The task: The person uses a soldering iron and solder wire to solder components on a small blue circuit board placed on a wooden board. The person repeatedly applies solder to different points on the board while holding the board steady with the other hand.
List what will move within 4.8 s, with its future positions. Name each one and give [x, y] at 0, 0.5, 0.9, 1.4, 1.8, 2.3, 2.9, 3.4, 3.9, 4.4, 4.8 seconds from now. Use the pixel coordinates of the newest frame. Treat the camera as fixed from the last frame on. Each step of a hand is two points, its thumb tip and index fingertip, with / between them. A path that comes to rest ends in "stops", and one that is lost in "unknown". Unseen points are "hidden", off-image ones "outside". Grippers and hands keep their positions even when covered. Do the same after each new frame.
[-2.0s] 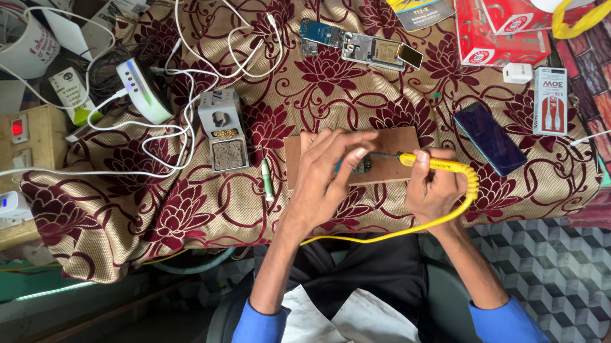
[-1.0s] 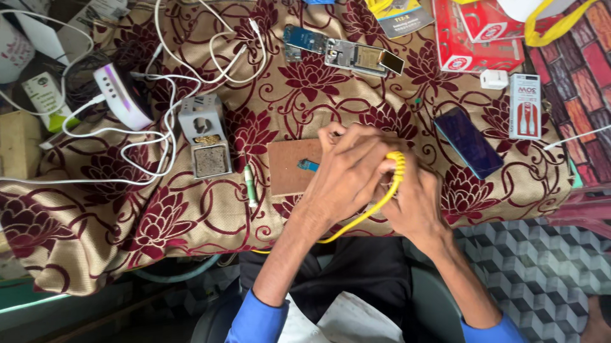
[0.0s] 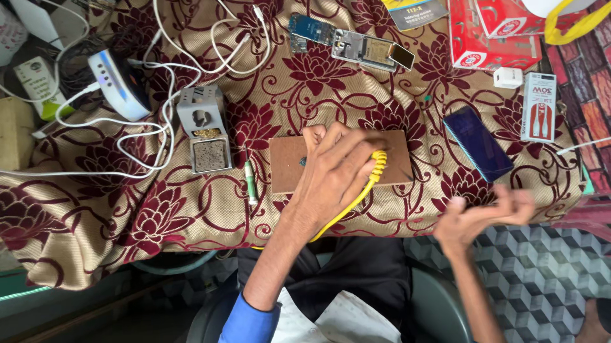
yellow soldering iron: [376, 157] [382, 167] [396, 174] [390, 177] [417, 179] [461, 186] [467, 186] [471, 186] [486, 183] [440, 186] [435, 178]
small blue circuit board: [304, 162] [304, 162] [304, 162] [327, 182] [331, 174] [315, 157] [337, 144] [338, 133] [329, 161] [325, 169] [325, 169]
left hand: [376, 165]/[382, 147] [384, 176]/[381, 155] [393, 184]/[391, 170] [306, 193]/[302, 167] [298, 227]/[296, 209] [295, 196]/[303, 176] [359, 203]/[323, 136] [388, 202]/[357, 138] [372, 228]/[338, 170] [224, 229]/[225, 214] [252, 215]/[230, 193]
right hand: [462, 192]/[499, 184] [392, 192]/[412, 182] [366, 185]/[391, 171] [392, 173]/[390, 169] [435, 179]/[425, 176] [493, 192]/[474, 185] [499, 192]/[475, 188] [507, 190]/[484, 186] [515, 196]/[494, 190] [469, 196]/[452, 184] [465, 183]/[445, 172]

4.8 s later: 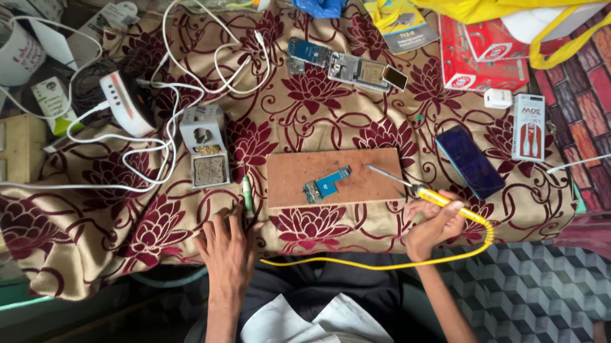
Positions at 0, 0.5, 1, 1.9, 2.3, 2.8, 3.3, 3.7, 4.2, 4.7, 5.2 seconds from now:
yellow soldering iron: [432, 196] [431, 187] [428, 188] [428, 193] [429, 196] [422, 182] [415, 182] [414, 180] [415, 187] stops
green and white precision screwdriver: [247, 194] [237, 191] [252, 198] [292, 192] [286, 188] [289, 192] [287, 197] [284, 194] stops
left hand: [255, 228]/[235, 206] [240, 213]/[230, 219] [244, 217]/[239, 205] [291, 197]/[288, 184] [285, 191]/[281, 180] [289, 197]/[285, 186] [286, 193]/[285, 182] [284, 194]/[280, 175] [280, 191]/[273, 171] stops
right hand: [461, 202]/[443, 191] [456, 199]/[440, 184] [460, 199]/[439, 186] [463, 198]/[440, 187] [464, 201]/[440, 189] [452, 181]/[431, 178] [441, 177]/[421, 176] [439, 175]/[419, 175] [438, 177]/[421, 177] [442, 177]/[424, 179] [443, 181]/[426, 180]

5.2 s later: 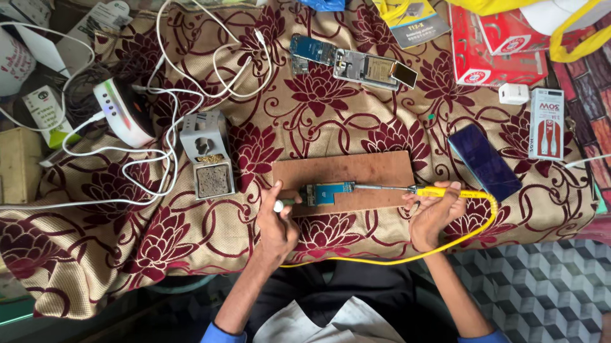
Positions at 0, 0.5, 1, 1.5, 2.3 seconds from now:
green and white precision screwdriver: [287, 203] [289, 202] [261, 222] [305, 197] [302, 200]
left hand: [286, 202]/[279, 183] [288, 201]/[285, 191] [262, 238]/[266, 227] [295, 232]/[305, 214] [285, 221]/[284, 187]

